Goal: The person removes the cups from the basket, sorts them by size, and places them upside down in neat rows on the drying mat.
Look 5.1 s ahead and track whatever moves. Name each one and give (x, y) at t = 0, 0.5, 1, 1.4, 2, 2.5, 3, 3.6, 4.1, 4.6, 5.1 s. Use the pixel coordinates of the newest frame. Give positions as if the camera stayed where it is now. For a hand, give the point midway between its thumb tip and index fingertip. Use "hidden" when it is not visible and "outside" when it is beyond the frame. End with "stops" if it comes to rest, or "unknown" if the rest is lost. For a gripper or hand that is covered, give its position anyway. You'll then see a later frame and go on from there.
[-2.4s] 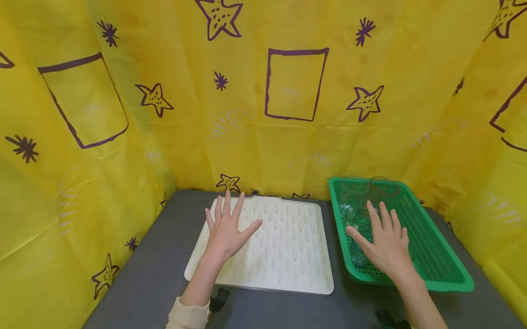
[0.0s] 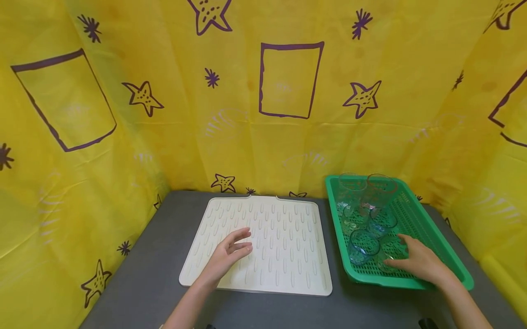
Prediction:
small yellow-green glass: (393, 252) (393, 252) (396, 249) (400, 245) (400, 237) (381, 235) (358, 234) (338, 240) (319, 243) (312, 249) (308, 252)
left hand: (246, 240) (248, 242) (249, 243) (249, 244) (250, 245) (253, 245) (259, 244) (270, 245) (279, 247) (288, 250) (292, 254)
right hand: (392, 249) (391, 249) (393, 247) (396, 243) (396, 234) (383, 228) (359, 230) (335, 236) (319, 241) (308, 245) (303, 249)

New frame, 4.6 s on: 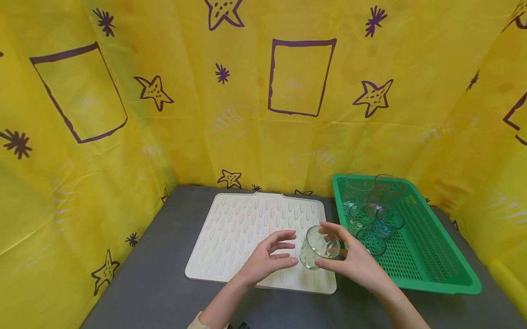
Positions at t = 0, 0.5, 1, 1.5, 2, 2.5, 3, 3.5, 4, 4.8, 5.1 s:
small yellow-green glass: (319, 247) (314, 250) (312, 252) (309, 254) (309, 254) (304, 249) (303, 247) (304, 248) (303, 251) (301, 254) (303, 255)
left hand: (294, 247) (298, 251) (302, 255) (304, 256) (303, 257) (299, 251) stops
right hand: (315, 243) (309, 246) (305, 251) (302, 253) (303, 252) (306, 251) (305, 252) (305, 254) (305, 257) (304, 262) (303, 261)

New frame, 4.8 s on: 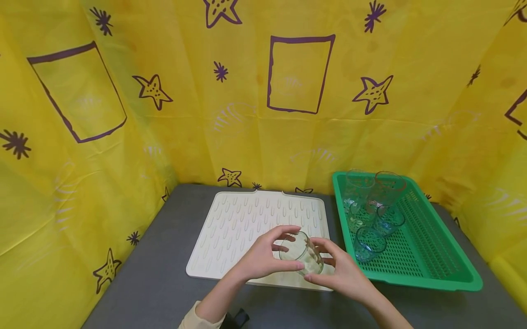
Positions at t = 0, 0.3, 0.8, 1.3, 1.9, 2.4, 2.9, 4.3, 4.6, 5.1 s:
small yellow-green glass: (301, 252) (302, 253) (307, 254) (307, 249) (307, 246) (306, 246) (302, 246) (289, 241) (285, 238) (278, 232)
left hand: (299, 247) (297, 248) (294, 246) (290, 242) (290, 241) (290, 241) (286, 242) (208, 246) (197, 248) (191, 252)
right hand: (304, 260) (303, 259) (304, 256) (306, 251) (307, 249) (305, 249) (302, 248) (289, 242) (285, 240) (279, 234)

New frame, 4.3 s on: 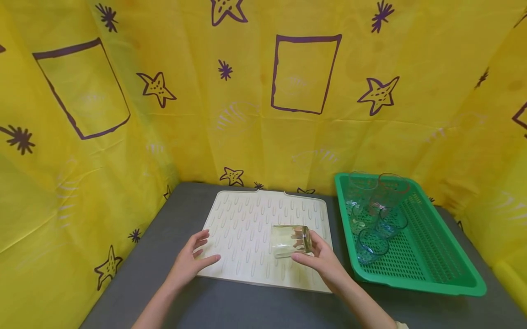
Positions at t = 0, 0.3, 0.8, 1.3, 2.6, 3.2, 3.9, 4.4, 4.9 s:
small yellow-green glass: (291, 241) (287, 239) (280, 232) (270, 225) (251, 209) (245, 202) (235, 199) stops
left hand: (210, 245) (198, 247) (192, 251) (193, 254) (195, 255) stops
right hand: (291, 243) (287, 241) (281, 235) (270, 227) (251, 210) (243, 204) (233, 200) stops

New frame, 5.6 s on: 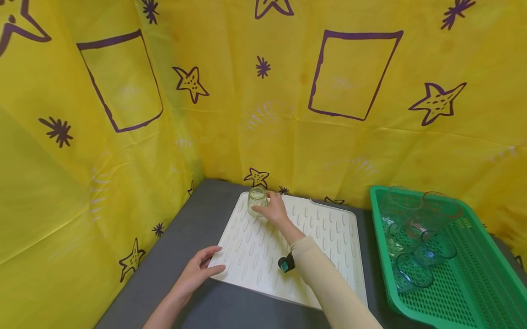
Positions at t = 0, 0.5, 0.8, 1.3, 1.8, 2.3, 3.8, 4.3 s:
right hand: (256, 200) (262, 200) (269, 202) (279, 206) (287, 214) (294, 225) (394, 247) (419, 255)

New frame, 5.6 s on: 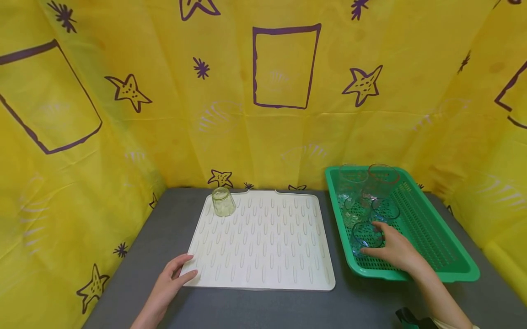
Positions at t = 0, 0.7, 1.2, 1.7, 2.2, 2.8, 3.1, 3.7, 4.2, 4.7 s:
small blue glass: (366, 239) (368, 236) (372, 231) (375, 225) (368, 225) (342, 233) (333, 239) (314, 247) (305, 248) (302, 246)
left hand: (190, 266) (190, 266) (188, 263) (195, 257) (221, 254) (258, 249) (275, 252) (293, 252) (299, 249) (297, 247)
right hand: (366, 238) (368, 236) (373, 229) (378, 222) (370, 221) (342, 229) (330, 235) (312, 243) (302, 245) (299, 243)

